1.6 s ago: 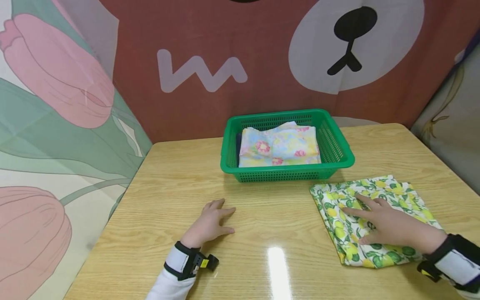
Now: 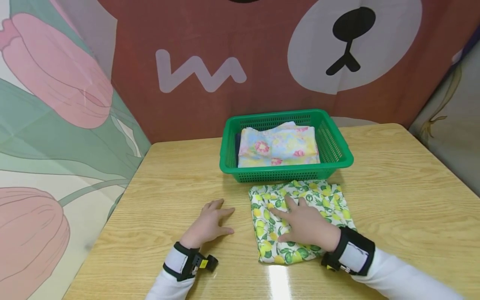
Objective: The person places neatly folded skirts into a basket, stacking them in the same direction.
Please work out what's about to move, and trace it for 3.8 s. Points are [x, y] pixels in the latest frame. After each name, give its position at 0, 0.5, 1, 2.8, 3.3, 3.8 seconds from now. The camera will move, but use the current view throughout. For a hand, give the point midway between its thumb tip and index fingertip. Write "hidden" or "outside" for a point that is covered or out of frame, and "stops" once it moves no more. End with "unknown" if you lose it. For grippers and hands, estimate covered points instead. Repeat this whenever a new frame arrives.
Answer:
right hand: [274, 226] [271, 223] [309, 208] unknown

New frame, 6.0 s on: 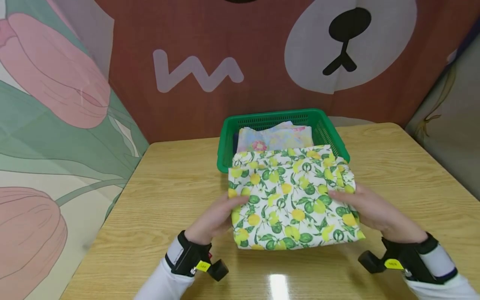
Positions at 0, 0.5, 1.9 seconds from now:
folded lemon-print skirt: [293, 197] [284, 144] [277, 134]
left hand: [255, 191] [248, 152] [246, 136]

